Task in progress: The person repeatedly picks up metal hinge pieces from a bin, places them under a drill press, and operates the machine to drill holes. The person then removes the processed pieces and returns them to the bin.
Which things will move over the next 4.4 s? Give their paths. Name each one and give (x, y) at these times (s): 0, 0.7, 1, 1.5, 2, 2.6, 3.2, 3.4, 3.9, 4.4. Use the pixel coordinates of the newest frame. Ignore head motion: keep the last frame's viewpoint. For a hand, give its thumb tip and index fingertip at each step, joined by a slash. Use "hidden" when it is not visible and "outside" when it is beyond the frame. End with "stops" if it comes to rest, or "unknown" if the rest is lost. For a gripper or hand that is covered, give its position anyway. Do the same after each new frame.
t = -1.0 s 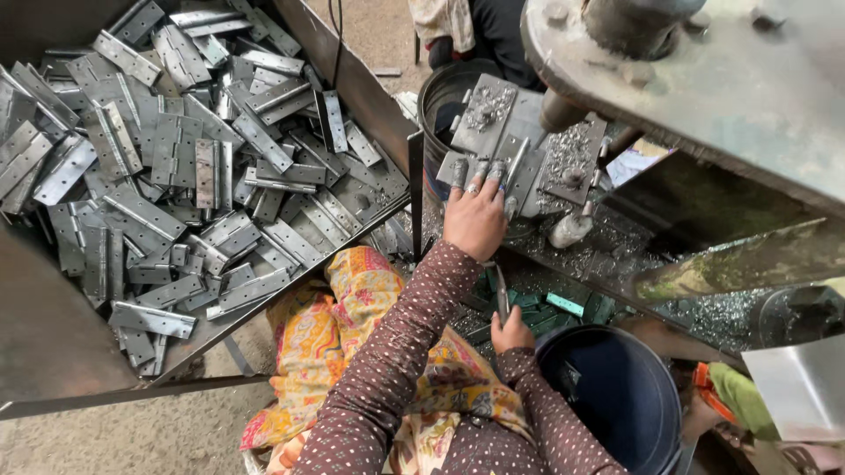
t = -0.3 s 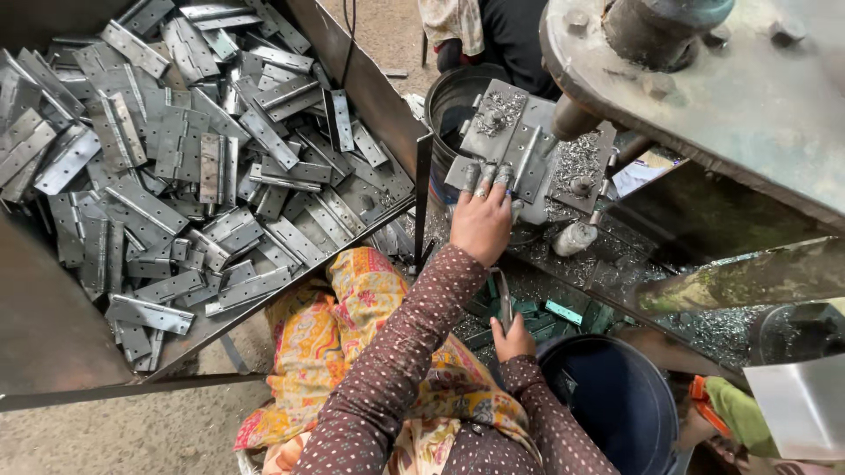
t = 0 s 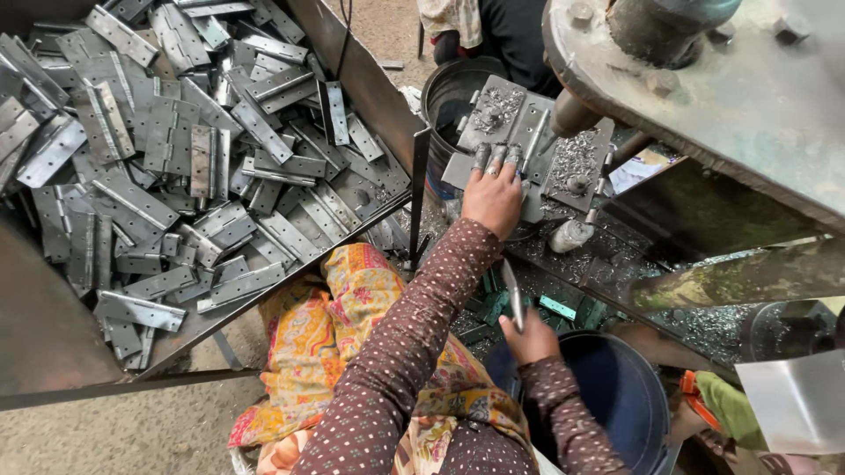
steel hinge: (533, 141) (548, 122) (545, 120) (545, 120) (545, 120) (545, 120) (545, 120) (545, 120) hidden hidden
steel hinge: (209, 162) (209, 162) (204, 156) (198, 148) (231, 163) (542, 197) (552, 171) (543, 175) (542, 149) (545, 134)
bent metal lever handle: (512, 296) (510, 302) (520, 301) (543, 295) (525, 291) (521, 295) (503, 298) (512, 300) (503, 293) (508, 294)
left hand: (512, 192)/(510, 189) (525, 174)/(520, 170) (487, 204)/(489, 186) (229, 165)/(217, 154) (255, 186)/(239, 181) (514, 234)/(508, 211) (520, 210)/(510, 199) (512, 212)/(508, 199) (513, 195)/(509, 185) (518, 182)/(515, 180)
right hand: (504, 321)/(521, 323) (499, 319)/(515, 319) (505, 319)/(522, 320) (527, 320)/(547, 321) (514, 316)/(534, 320) (508, 320)/(528, 324) (490, 317)/(506, 314) (501, 320)/(520, 321) (495, 311)/(509, 312) (493, 316)/(509, 318)

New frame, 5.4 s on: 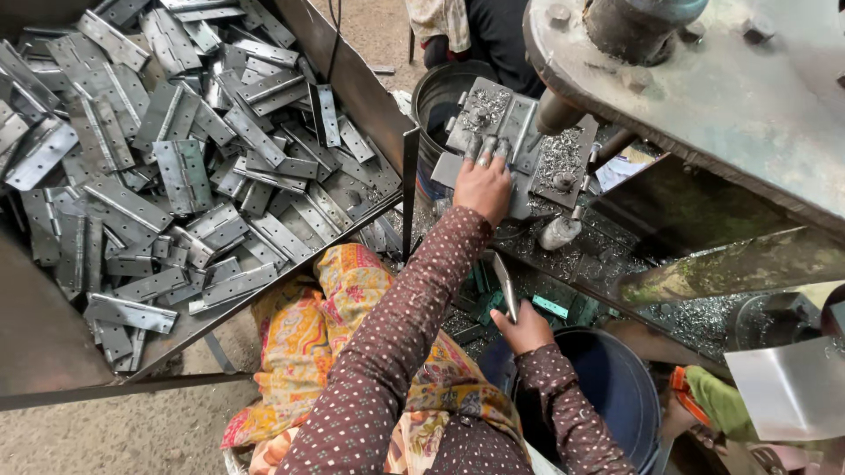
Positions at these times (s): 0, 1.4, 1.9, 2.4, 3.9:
steel hinge: (523, 135) (517, 147) (528, 138) (517, 163) (473, 141)
left hand: (502, 185)/(499, 180) (499, 204)/(496, 198) (505, 189)/(501, 186) (508, 220)/(501, 212) (478, 161)/(472, 139)

